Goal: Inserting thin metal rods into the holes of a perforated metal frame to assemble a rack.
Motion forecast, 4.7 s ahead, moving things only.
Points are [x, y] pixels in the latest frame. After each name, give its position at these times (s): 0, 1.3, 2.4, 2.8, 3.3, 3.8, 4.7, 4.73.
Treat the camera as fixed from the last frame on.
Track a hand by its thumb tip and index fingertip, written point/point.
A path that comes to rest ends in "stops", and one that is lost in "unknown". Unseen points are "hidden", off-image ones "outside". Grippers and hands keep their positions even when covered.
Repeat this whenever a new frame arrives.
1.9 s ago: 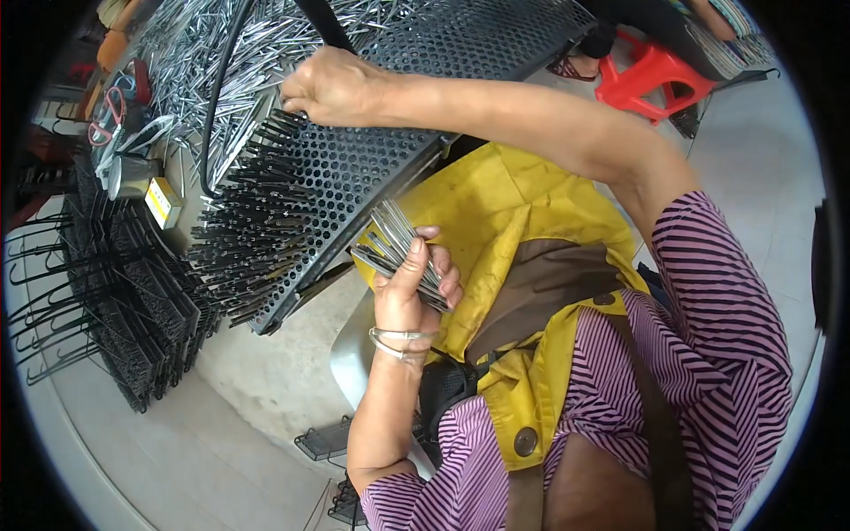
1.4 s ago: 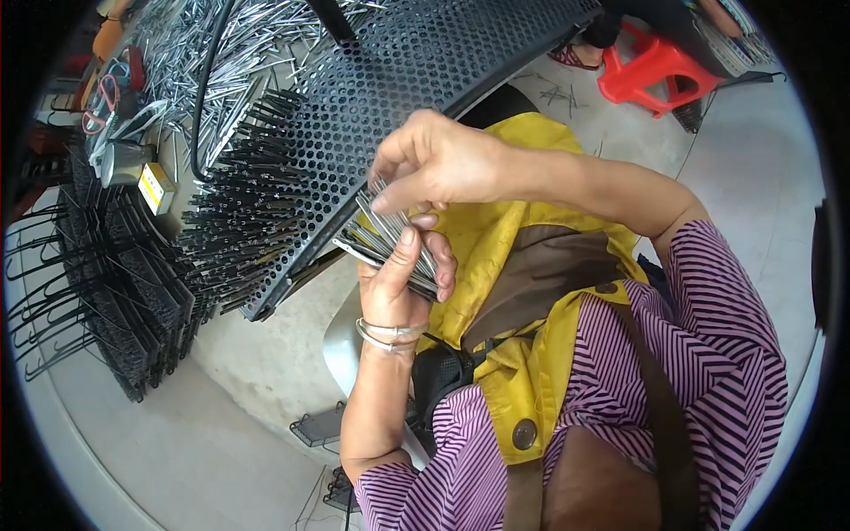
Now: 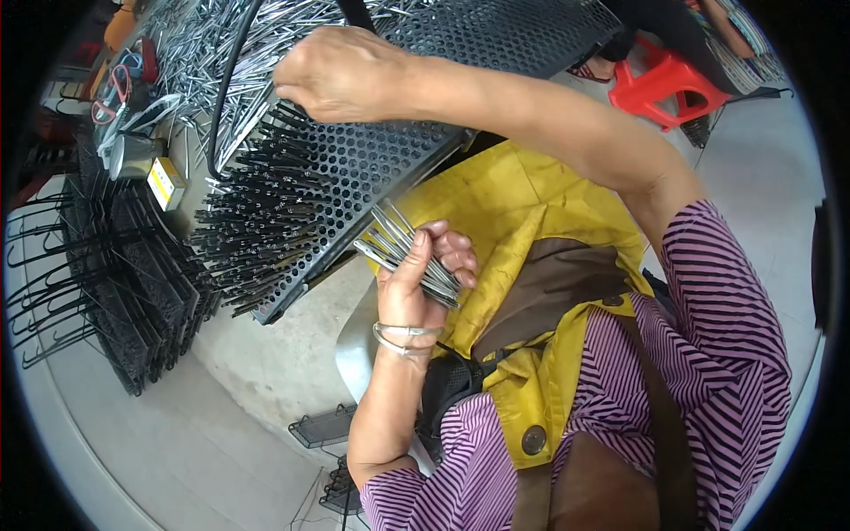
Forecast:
right hand: [286, 88]/[304, 86] [394, 219]/[397, 209] [305, 94]/[298, 84] [285, 109]/[301, 100] [304, 123]/[307, 113] [397, 237]/[400, 228] [338, 23]/[338, 14] [337, 26]/[337, 16]

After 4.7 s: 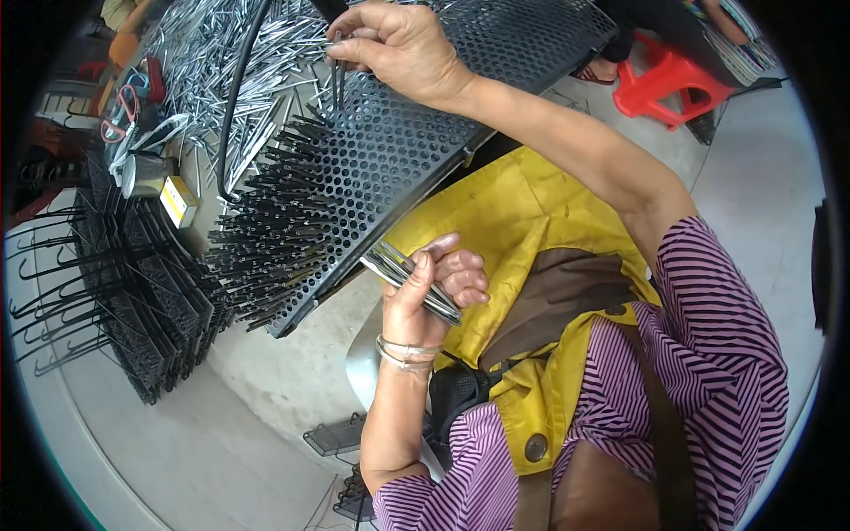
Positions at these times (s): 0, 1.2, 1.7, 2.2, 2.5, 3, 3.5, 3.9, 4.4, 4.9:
bundle of thin metal rods: [413, 283] [427, 293] [417, 282] [430, 283] [429, 284] [427, 285] [427, 284] [425, 283] [434, 298] [420, 286]
small bunch of metal rods: hidden hidden [393, 83] [346, 74] [345, 70] [350, 67] [292, 90] hidden hidden hidden
right hand: [333, 49]/[332, 39] [417, 270]/[423, 258] [403, 44]/[397, 49] [341, 47]/[339, 44] [339, 45]/[336, 43] [343, 38]/[342, 37] [309, 92]/[319, 91] [325, 100]/[324, 97] [422, 272]/[425, 267] [436, 212]/[437, 210]

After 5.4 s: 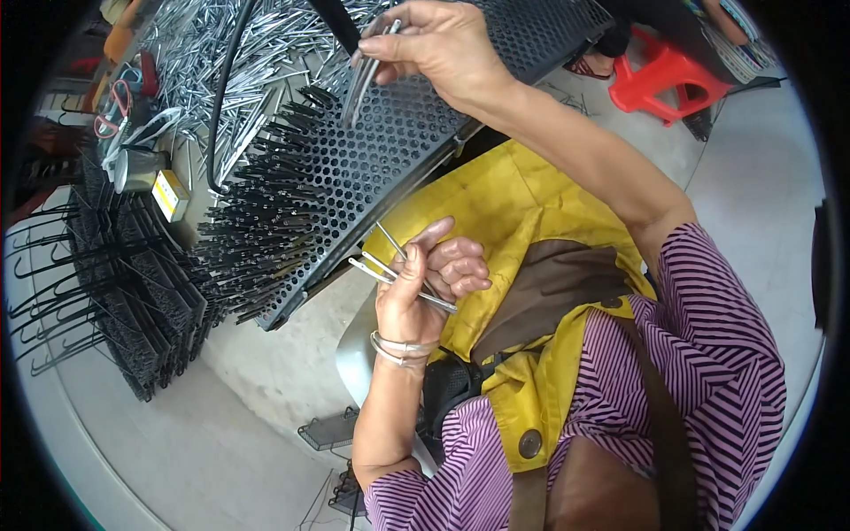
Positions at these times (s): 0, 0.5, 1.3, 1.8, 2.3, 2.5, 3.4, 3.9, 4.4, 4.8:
bundle of thin metal rods: [402, 277] [402, 277] [402, 276] [404, 275] [406, 275] [403, 278] [426, 272] [424, 265] stops
small bunch of metal rods: [364, 74] [343, 62] [314, 71] hidden hidden hidden hidden hidden hidden hidden
small bunch of metal rods: hidden hidden hidden hidden hidden hidden [416, 208] [327, 87] [281, 100] hidden
right hand: [369, 44]/[366, 43] [340, 38]/[343, 34] [317, 78]/[314, 68] [299, 91]/[317, 90] [320, 79]/[338, 69] [352, 109]/[369, 101] [397, 186]/[398, 189] [317, 77]/[319, 75] [308, 96]/[310, 100] [291, 100]/[298, 94]

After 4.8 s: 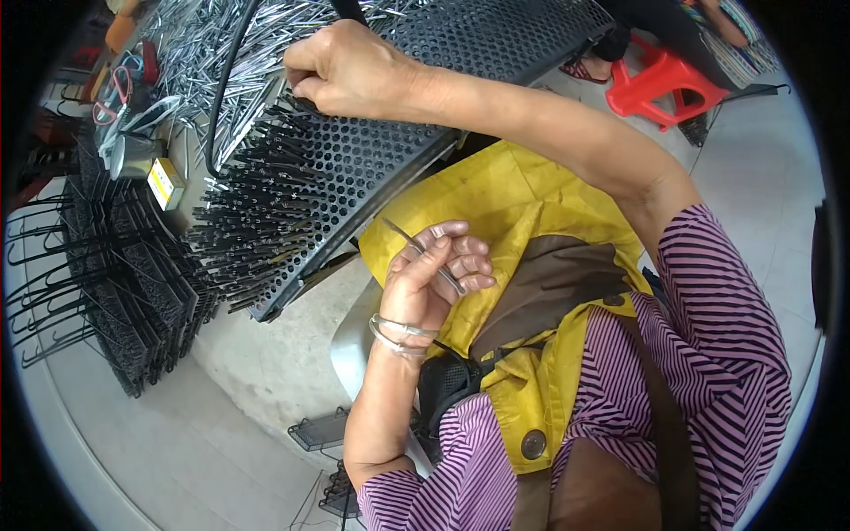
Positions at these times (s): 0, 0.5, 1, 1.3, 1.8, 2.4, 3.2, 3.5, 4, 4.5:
bundle of thin metal rods: [424, 255] [425, 252] [426, 252] [426, 252] [426, 253] [417, 249] [279, 83] hidden hidden hidden
right hand: [298, 85]/[304, 79] [258, 102]/[259, 93] [264, 110]/[251, 115] [261, 106]/[242, 110] [297, 69]/[297, 51] [359, 167]/[355, 144] [290, 85]/[288, 66] [312, 137]/[317, 132] [518, 191]/[504, 178] [515, 171]/[510, 163]

